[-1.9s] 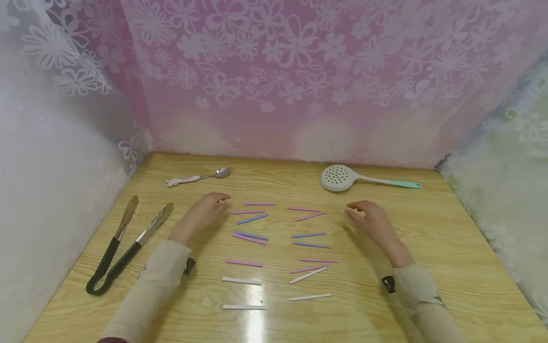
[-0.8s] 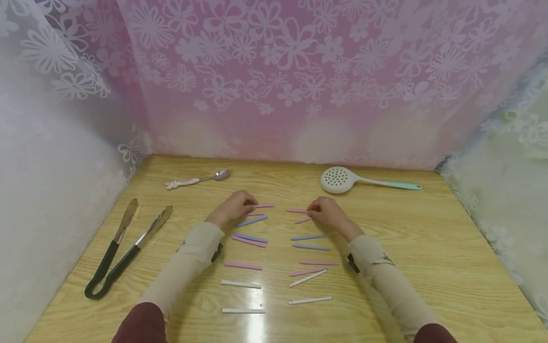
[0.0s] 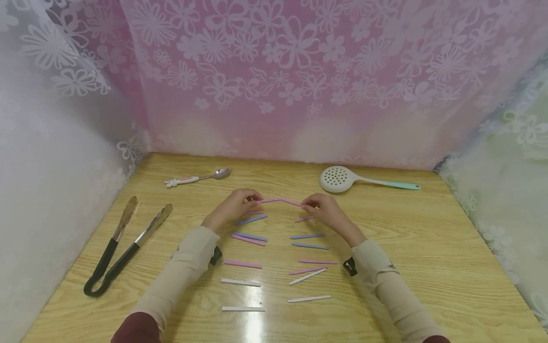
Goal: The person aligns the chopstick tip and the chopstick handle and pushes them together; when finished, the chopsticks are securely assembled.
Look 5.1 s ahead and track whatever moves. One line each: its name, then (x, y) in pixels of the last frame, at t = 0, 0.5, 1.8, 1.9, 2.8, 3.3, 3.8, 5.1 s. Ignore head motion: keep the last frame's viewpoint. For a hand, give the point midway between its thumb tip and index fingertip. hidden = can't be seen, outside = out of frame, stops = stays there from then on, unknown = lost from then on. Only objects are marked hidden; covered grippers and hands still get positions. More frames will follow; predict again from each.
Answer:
pink chopstick handle: (254, 213) (254, 213) (254, 213) (254, 213) (254, 213) (250, 212) (256, 210) (269, 215)
left hand: (267, 203) (270, 203) (266, 203) (264, 205) (256, 204) (251, 213) (256, 212) (271, 215)
right hand: (307, 207) (302, 205) (306, 206) (305, 207) (309, 205) (314, 218) (310, 215) (301, 216)

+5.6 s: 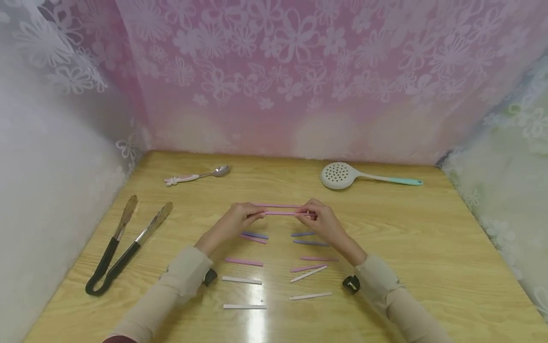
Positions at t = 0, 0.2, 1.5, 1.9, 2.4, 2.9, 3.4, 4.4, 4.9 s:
blue chopstick handle: (255, 217) (255, 217) (255, 217) (255, 217) (255, 217) (255, 217) (255, 216) (271, 215) (270, 215)
blue chopstick tip: (305, 233) (305, 233) (305, 233) (305, 233) (305, 233) (305, 233) (306, 233) (298, 215) (298, 215)
left hand: (271, 213) (272, 212) (263, 211) (262, 211) (260, 212) (258, 210) (256, 221) (268, 218) (268, 219)
right hand: (301, 214) (301, 213) (307, 213) (307, 213) (307, 213) (315, 205) (312, 234) (306, 219) (306, 218)

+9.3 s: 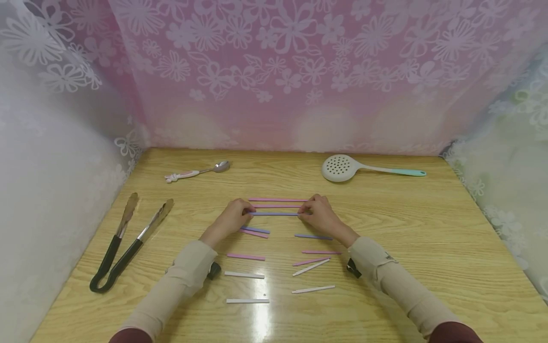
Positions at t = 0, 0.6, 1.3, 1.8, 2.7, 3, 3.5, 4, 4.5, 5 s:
blue chopstick handle: (254, 230) (254, 230) (254, 229) (255, 231) (269, 226) (269, 226) (270, 227) (269, 224) (269, 222) (264, 218)
blue chopstick tip: (313, 237) (313, 237) (310, 236) (310, 236) (300, 229) (300, 228) (296, 228) (297, 227) (296, 225) (296, 220)
left hand: (260, 214) (248, 213) (254, 228) (253, 230) (268, 226) (268, 226) (269, 227) (269, 224) (267, 223) (261, 219)
right hand: (305, 216) (314, 216) (317, 238) (318, 239) (308, 233) (309, 230) (306, 230) (304, 230) (305, 227) (310, 221)

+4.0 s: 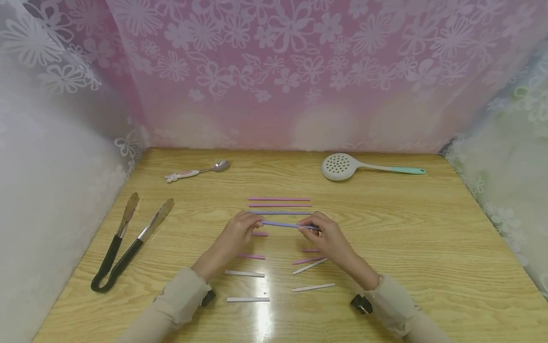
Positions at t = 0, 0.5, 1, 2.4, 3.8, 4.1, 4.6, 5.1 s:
pink chopstick handle: (259, 234) (259, 234) (259, 234) (259, 234) (252, 234) (253, 236) (270, 236) (270, 236)
pink chopstick tip: (313, 251) (313, 251) (313, 251) (313, 251) (319, 252) (318, 249) (302, 239) (300, 235)
left hand: (269, 222) (267, 221) (261, 218) (258, 222) (252, 237) (254, 236) (269, 237) (270, 239)
right hand: (304, 228) (304, 225) (310, 220) (310, 222) (325, 251) (323, 247) (310, 239) (310, 236)

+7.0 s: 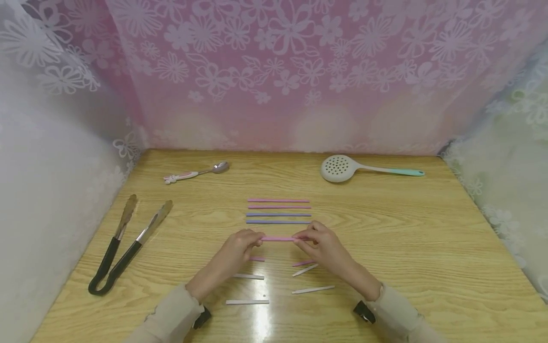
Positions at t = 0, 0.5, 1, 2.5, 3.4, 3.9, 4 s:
pink chopstick handle: (269, 239) (262, 232) stops
left hand: (268, 238) (259, 232) (258, 230) (255, 253) (252, 258) stops
right hand: (301, 241) (310, 236) (309, 230) (317, 262) stops

